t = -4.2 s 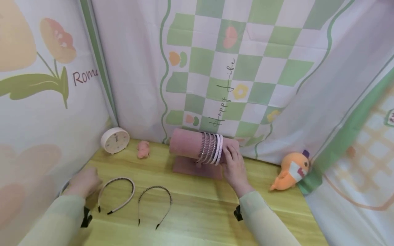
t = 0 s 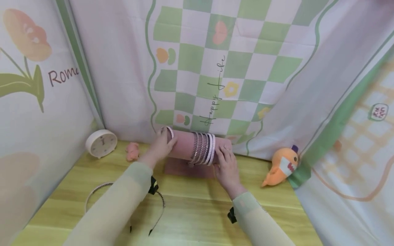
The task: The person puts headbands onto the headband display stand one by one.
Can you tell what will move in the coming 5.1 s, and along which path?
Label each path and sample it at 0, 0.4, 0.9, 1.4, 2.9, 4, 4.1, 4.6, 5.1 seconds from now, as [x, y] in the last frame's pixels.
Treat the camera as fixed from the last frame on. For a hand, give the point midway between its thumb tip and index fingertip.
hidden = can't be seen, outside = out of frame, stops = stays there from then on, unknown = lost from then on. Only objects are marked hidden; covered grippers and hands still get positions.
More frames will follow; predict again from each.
white headband: [170, 135] [167, 133] [168, 130] [177, 135] [190, 145] stops
pale pink headband with black tips: [100, 193] [100, 193] [100, 193] [100, 193] [100, 193] [108, 201] [109, 200] [107, 194] [136, 148]
left hand: [179, 131] [182, 136] [178, 135] [188, 138] [198, 149] [113, 189] [117, 190] [133, 195] [145, 154]

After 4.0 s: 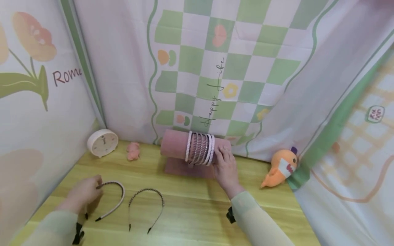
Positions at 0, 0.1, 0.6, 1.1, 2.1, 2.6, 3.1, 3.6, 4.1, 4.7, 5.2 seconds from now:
pale pink headband with black tips: [108, 198] [109, 198] [107, 191] [136, 146] [166, 140] [168, 139] [169, 136] [169, 139] [174, 143] [187, 145] [188, 146]
left hand: [113, 188] [117, 189] [132, 193] [145, 153] [176, 145] [177, 141] [176, 142] [177, 141] [184, 146] [197, 148] [193, 148]

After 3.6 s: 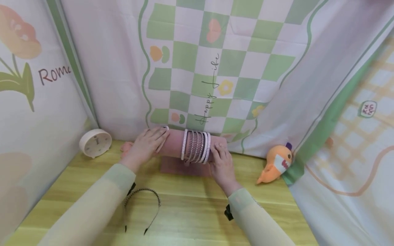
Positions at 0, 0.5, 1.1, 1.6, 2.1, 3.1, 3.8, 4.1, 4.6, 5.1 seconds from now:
pale pink headband with black tips: [164, 138] [169, 142] [183, 144] stops
thin dark beaded headband: [143, 206] [143, 206] [143, 206] [143, 206] [143, 206] [142, 206] [132, 167] [136, 146] [159, 140] [163, 140]
left hand: [173, 140] [180, 144] [193, 146] [189, 146] [144, 163] [142, 191] [140, 161] [148, 146] [167, 140] [172, 140]

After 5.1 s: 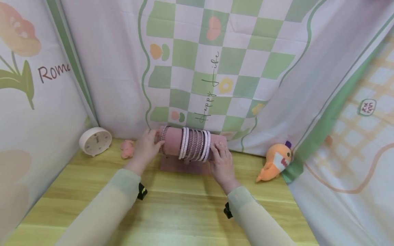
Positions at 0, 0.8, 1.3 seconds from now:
left hand: [171, 138] [179, 141] unknown

